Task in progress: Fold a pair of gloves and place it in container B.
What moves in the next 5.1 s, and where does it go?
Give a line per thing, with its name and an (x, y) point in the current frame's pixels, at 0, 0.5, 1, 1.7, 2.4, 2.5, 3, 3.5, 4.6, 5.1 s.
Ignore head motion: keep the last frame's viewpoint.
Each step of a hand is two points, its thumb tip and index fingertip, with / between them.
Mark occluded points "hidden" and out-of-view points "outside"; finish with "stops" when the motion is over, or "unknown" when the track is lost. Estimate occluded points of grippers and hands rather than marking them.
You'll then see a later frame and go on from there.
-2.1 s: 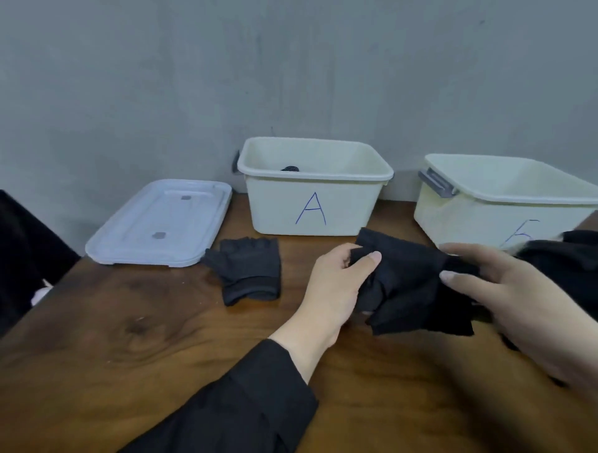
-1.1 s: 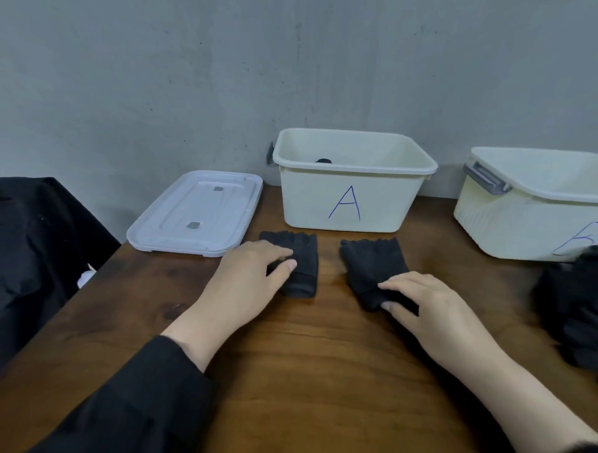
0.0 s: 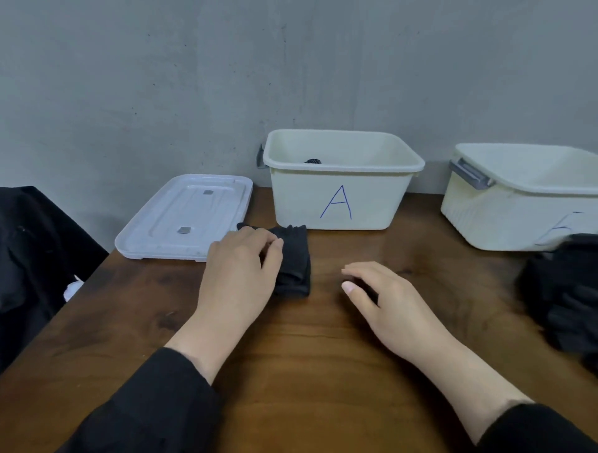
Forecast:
black fingerless glove with 5.11 strap: (291, 252) (291, 252) (291, 252) (291, 252) (291, 252) (291, 252) (291, 252) (291, 252) (297, 231) (372, 238)
black fingerless glove with 5.11 strap: hidden hidden hidden outside (550, 266) (520, 255) (397, 275) (391, 270) (411, 286) (411, 286)
left hand: (276, 239)/(278, 247) (462, 281)/(464, 267) (479, 287)/(480, 272) (488, 287)/(489, 274) (436, 271)/(441, 259) (408, 264)/(417, 253) (335, 254)/(347, 242) (374, 292)/(381, 284) (277, 210)/(289, 218) (345, 233)/(362, 214)
right hand: (346, 283)/(339, 270) (497, 302)/(482, 304) outside outside (570, 230)/(560, 208) (543, 218)/(545, 199) (375, 319)/(365, 288) (394, 310)/(387, 293) (384, 317)/(373, 286) (418, 260)/(407, 245)

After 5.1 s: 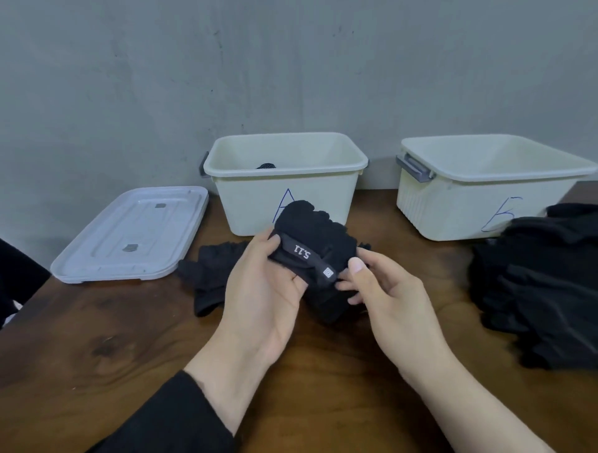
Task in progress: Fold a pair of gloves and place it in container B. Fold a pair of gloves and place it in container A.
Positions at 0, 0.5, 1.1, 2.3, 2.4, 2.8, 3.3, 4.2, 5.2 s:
black fingerless glove with 5.11 strap: (313, 241) (326, 266) (326, 269) (328, 292) (338, 288) (504, 185) (570, 99) (473, 158) (458, 171)
black fingerless glove with 5.11 strap: (332, 304) (332, 304) (380, 256) (320, 238) (323, 235) (487, 133) (533, 79) (450, 138) hidden
left hand: (282, 238)/(300, 217) (316, 270)/(279, 238) (344, 302)/(339, 273) (316, 256)/(319, 249) (319, 254)/(318, 250) (359, 248)/(363, 244) (397, 224)/(398, 211) (392, 212)/(394, 202) (398, 214)/(398, 206)
right hand: (356, 260)/(348, 245) (353, 255)/(352, 232) (350, 276)/(371, 305) (361, 270)/(356, 248) (372, 260)/(361, 244) (545, 152)/(535, 133) outside/(597, 57) (490, 138)/(486, 140) (495, 113)/(497, 131)

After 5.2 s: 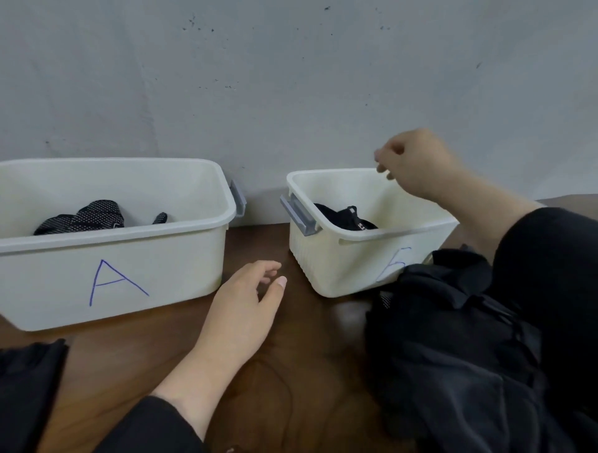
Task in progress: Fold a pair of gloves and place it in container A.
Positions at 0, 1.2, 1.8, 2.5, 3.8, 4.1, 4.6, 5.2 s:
black fingerless glove: hidden (418, 361) (297, 328) (89, 336) (6, 393) outside stops
left hand: (281, 275)/(283, 260) (404, 448)/(400, 423) (191, 417)/(153, 355) outside outside outside outside/(421, 424) outside
right hand: (380, 152)/(383, 172) (465, 396)/(461, 367) (300, 360)/(315, 345) (40, 352)/(35, 360) outside (61, 450)/(68, 423) outside/(437, 436) outside

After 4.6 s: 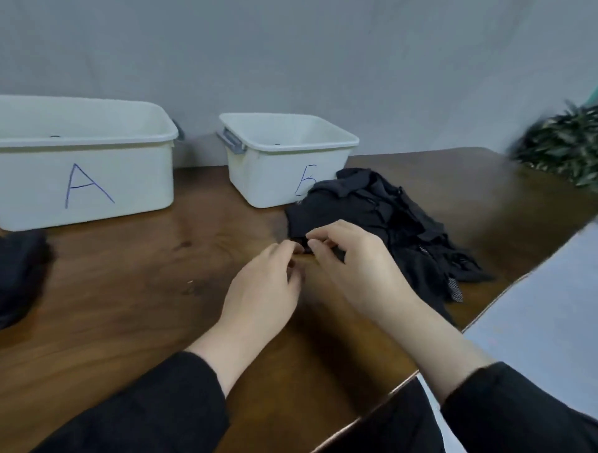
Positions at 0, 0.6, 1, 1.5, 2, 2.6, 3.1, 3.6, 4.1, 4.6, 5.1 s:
black knit glove with dotted palm: hidden (402, 289) (391, 269) (260, 259) (155, 155) (169, 254) (160, 251) stops
black knit glove with dotted palm: hidden hidden hidden hidden hidden hidden hidden hidden (268, 260) (265, 267) (271, 243)
left hand: (299, 258)/(303, 242) (331, 286)/(336, 270) (345, 281)/(341, 231) (233, 242)/(239, 254) (39, 218)/(65, 221) (160, 256)/(168, 268) (229, 237)/(232, 229) (247, 241)/(252, 233) (250, 247)/(256, 238) (262, 272)/(269, 250) (227, 248)/(233, 243)
right hand: (315, 241)/(307, 237) (407, 305)/(404, 303) (401, 240)/(400, 248) (276, 222)/(271, 215) (167, 119)/(160, 121) (187, 292)/(179, 291) (250, 235)/(241, 244) (287, 241)/(302, 221) (276, 264)/(270, 262) (277, 271)/(267, 268) (273, 237)/(263, 235)

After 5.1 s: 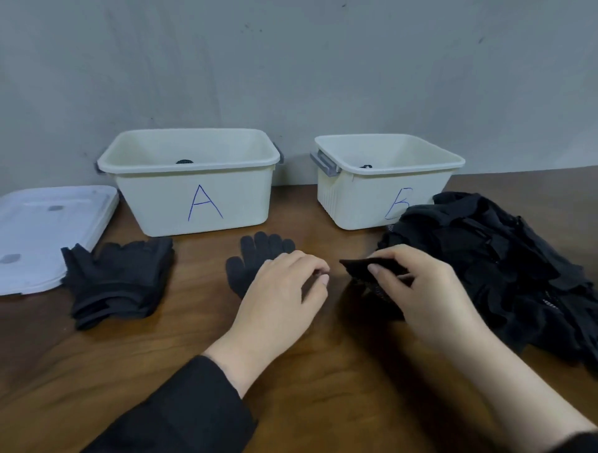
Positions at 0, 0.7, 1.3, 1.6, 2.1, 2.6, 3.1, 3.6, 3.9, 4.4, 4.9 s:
black knit glove with dotted palm: (372, 276) (263, 183) (224, 274) stops
black knit glove with dotted palm: hidden hidden hidden hidden hidden hidden hidden hidden (482, 235) (435, 249) (384, 259)
left hand: (325, 273)/(330, 269) (186, 254)/(202, 244) (232, 263)/(229, 243) (236, 260)/(241, 235) (177, 261)/(186, 244) (242, 264)/(245, 260) (352, 284)/(355, 274) (350, 287)/(352, 279) (350, 276)/(353, 256) (372, 283)/(369, 243) (345, 265)/(357, 270)
right hand: (373, 268)/(363, 266) (283, 159)/(274, 158) (281, 295)/(275, 279) (282, 293)/(276, 280) (235, 294)/(234, 277) (289, 283)/(283, 282) (392, 276)/(396, 264) (418, 266)/(421, 272) (495, 189)/(485, 196) (465, 181)/(452, 189) (382, 215)/(366, 203)

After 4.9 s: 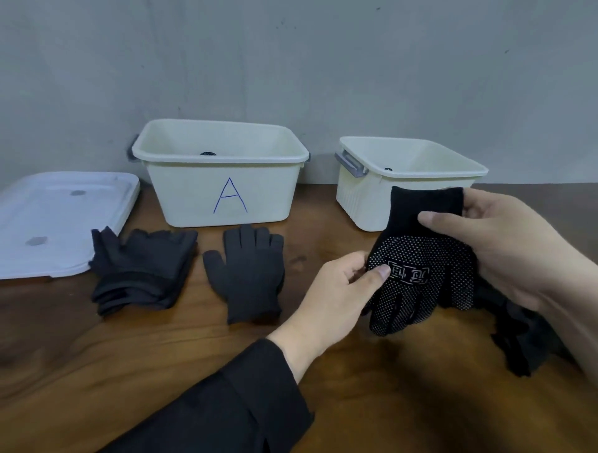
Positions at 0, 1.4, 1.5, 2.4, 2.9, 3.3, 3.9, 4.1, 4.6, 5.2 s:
black knit glove with dotted palm: (250, 274) (250, 274) (250, 274) (336, 256) (365, 208) (359, 201) (328, 265) (330, 264) (336, 265) (336, 268)
black knit glove with dotted palm: (420, 262) (324, 263) (325, 263) (332, 286) (332, 286) (332, 286) (336, 296) (337, 299) (340, 308) (351, 301)
left hand: (380, 266)/(391, 271) (273, 308)/(270, 301) (272, 303)/(269, 305) (322, 259)/(336, 250) (270, 255)/(282, 252) (271, 254)/(281, 248) (285, 262)/(296, 250) (297, 273)/(310, 256) (334, 295)/(336, 282) (329, 294)/(333, 296)
right hand: (424, 218)/(407, 205) (320, 297)/(318, 305) (324, 296)/(318, 303) (343, 267)/(330, 254) (376, 174)/(367, 167) (361, 140)/(352, 147) (332, 314)/(323, 304) (346, 293)/(337, 288) (348, 310)/(344, 303) (348, 319)/(345, 294)

